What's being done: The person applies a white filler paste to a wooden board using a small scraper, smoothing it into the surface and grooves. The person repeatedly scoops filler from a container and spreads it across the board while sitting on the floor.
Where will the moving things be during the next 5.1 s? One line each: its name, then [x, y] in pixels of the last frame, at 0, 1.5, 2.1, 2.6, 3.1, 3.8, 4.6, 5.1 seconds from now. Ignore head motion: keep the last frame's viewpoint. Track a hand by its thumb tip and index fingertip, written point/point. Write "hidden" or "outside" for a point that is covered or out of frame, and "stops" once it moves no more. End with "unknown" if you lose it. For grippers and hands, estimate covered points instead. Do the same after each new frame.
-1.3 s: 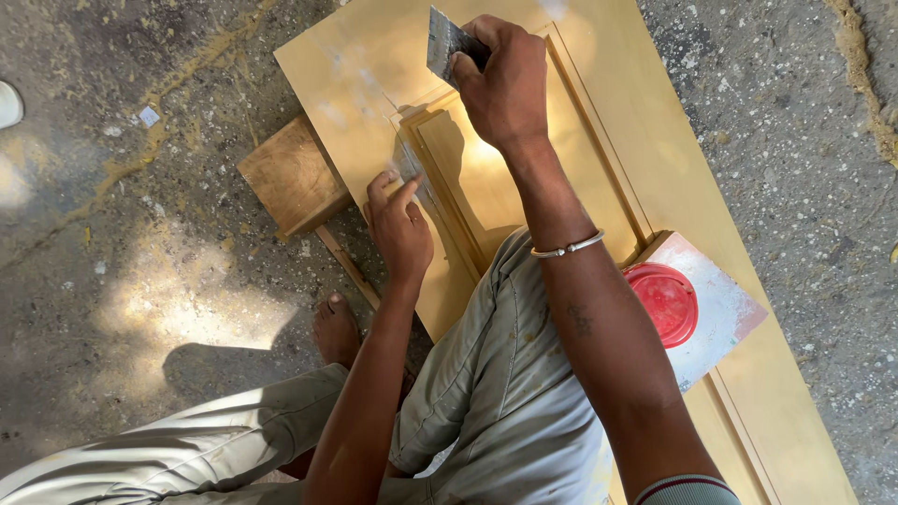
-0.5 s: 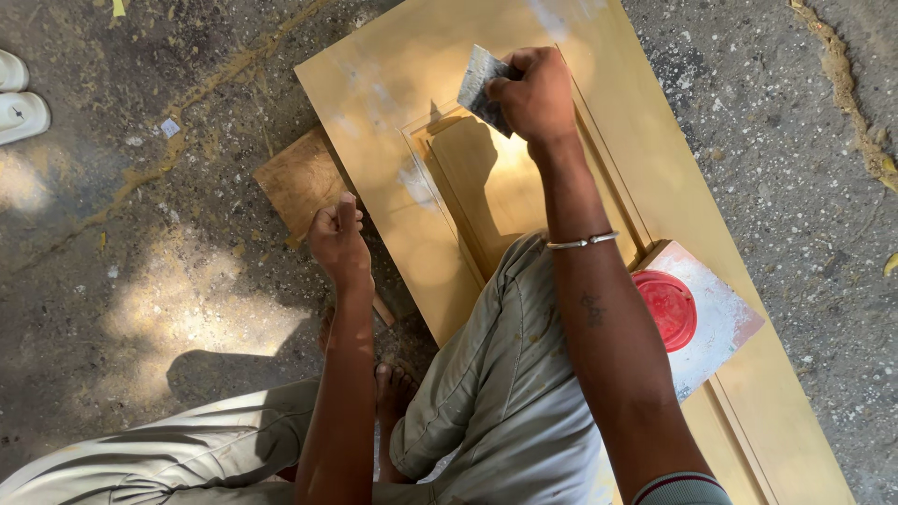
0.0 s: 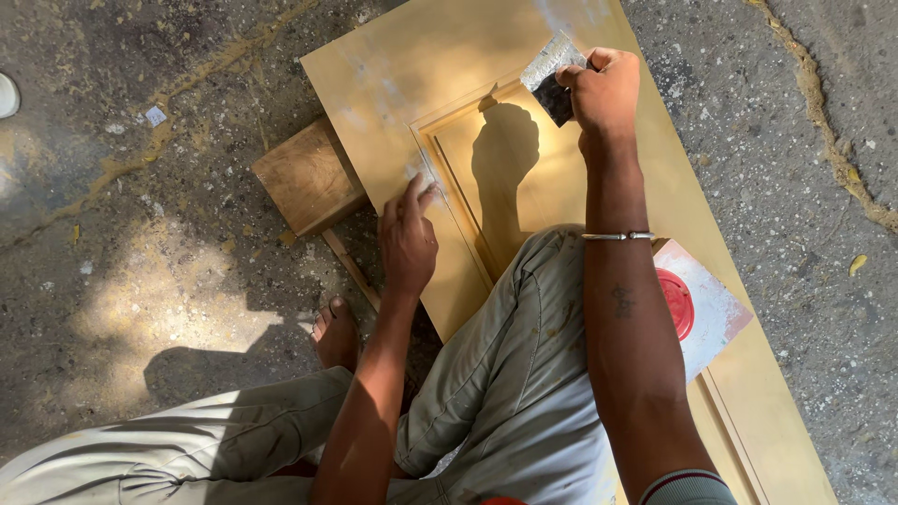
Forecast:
small metal scraper: [554, 79] [626, 111] [759, 407] [761, 408] [782, 427] [680, 422] outside outside
square tile smeared with white filler: [683, 309] [683, 309] [683, 309] [683, 309] [683, 309] [662, 327] [577, 427] outside
round red plastic lid: [669, 304] [669, 304] [669, 304] [669, 304] [669, 304] [654, 308] [568, 409] outside
left hand: [417, 214]/[415, 177] [456, 194]/[482, 171] [457, 108]/[440, 102] [644, 201]/[666, 174] [566, 223]/[585, 209] [621, 258]/[666, 236] [565, 326]/[593, 327] outside
right hand: [560, 74]/[564, 80] [646, 126]/[640, 135] [781, 434]/[750, 440] [784, 429]/[756, 428] [789, 455]/[760, 447] [682, 449]/[653, 430] outside outside

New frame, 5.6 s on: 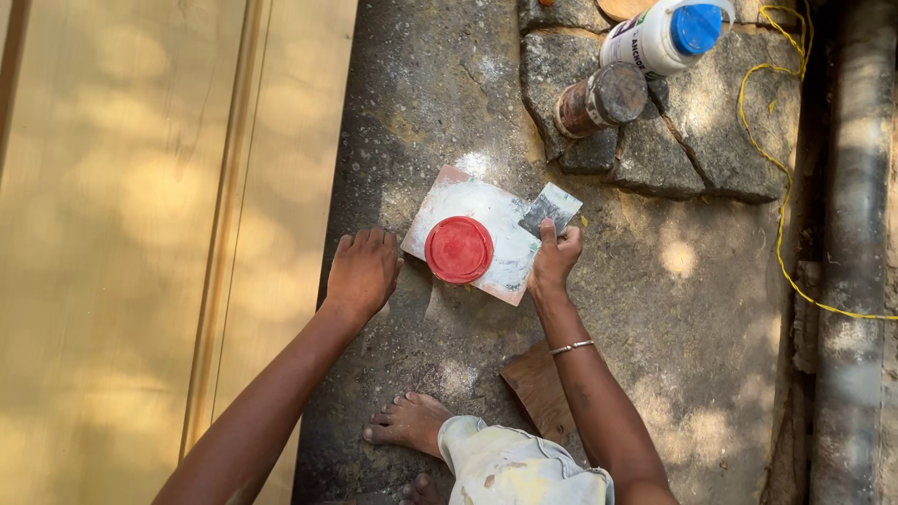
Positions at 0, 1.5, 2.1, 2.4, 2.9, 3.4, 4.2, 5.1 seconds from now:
small metal scraper: [550, 212] [485, 264] [484, 264] [475, 253] stops
square tile smeared with white filler: [476, 236] [447, 214] stops
round red plastic lid: [459, 250] [425, 206] stops
left hand: [397, 261]/[386, 246] [443, 265]/[457, 233] [445, 247]/[455, 233] [399, 220]/[420, 208] [203, 224]/[227, 195] [217, 223]/[232, 187] [212, 229]/[221, 190] [205, 232]/[234, 185]
right hand: [544, 219]/[550, 227] [493, 277]/[498, 285] [489, 270]/[494, 277] [477, 259]/[480, 265] [437, 259]/[442, 265] [428, 264]/[433, 269] [425, 274]/[431, 279] [420, 277]/[426, 282]

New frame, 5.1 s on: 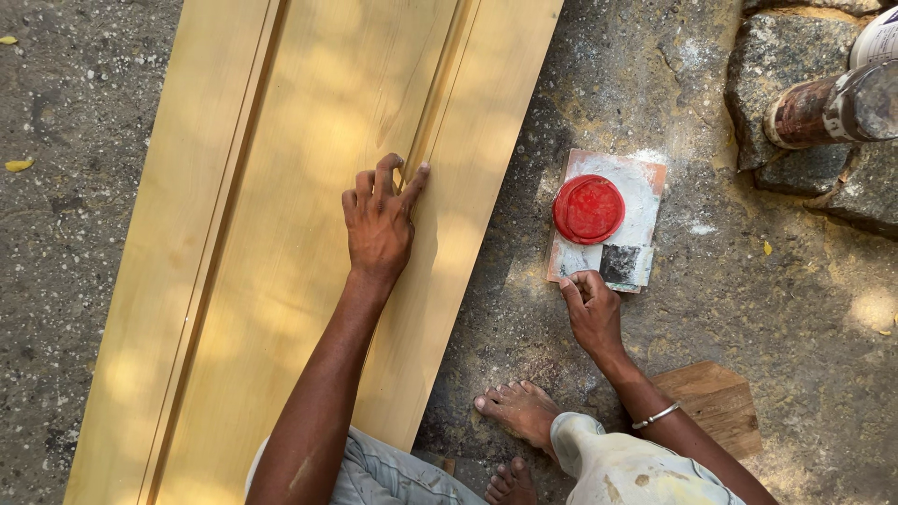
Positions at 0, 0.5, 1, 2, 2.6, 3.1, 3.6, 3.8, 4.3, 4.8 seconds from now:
left hand: [391, 202]/[424, 164] [385, 204]/[422, 173] [363, 182]/[410, 123] [482, 223]/[494, 196] [344, 241]/[344, 210] [334, 210]/[328, 201] [325, 205]/[321, 212] [322, 203]/[318, 212] stops
right hand: [565, 279]/[568, 286] [564, 279]/[567, 286] [570, 277]/[573, 283] [605, 267]/[610, 246] [611, 258]/[609, 245] [448, 177]/[430, 171] [430, 182]/[420, 174] [448, 167]/[430, 154] [458, 175]/[439, 148] [453, 191]/[428, 162]

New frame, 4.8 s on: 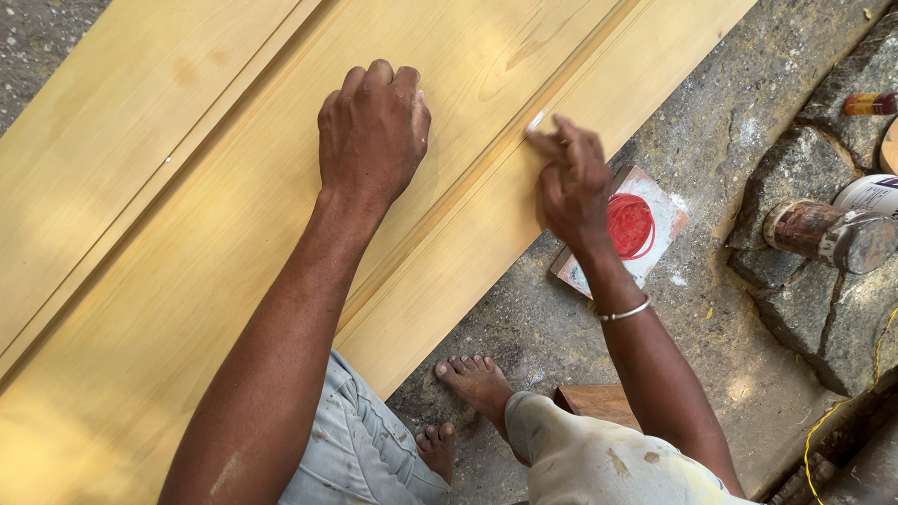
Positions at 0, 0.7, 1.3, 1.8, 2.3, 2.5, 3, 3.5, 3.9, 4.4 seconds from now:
left hand: [414, 99]/[403, 99] [411, 98]/[399, 95] [412, 99]/[399, 100] [413, 100]/[402, 81] [415, 97]/[396, 39] [400, 92]/[376, 32] [439, 87]/[412, 86] [479, 74]/[453, 84] [300, 215]/[285, 220] [431, 349]/[429, 333]
right hand: [555, 158]/[554, 116] [607, 126]/[597, 79] [609, 120]/[612, 78] [621, 127]/[627, 131] [618, 178]/[620, 180] [593, 196]/[601, 203] [611, 236]/[622, 248] [641, 274]/[648, 271] outside outside

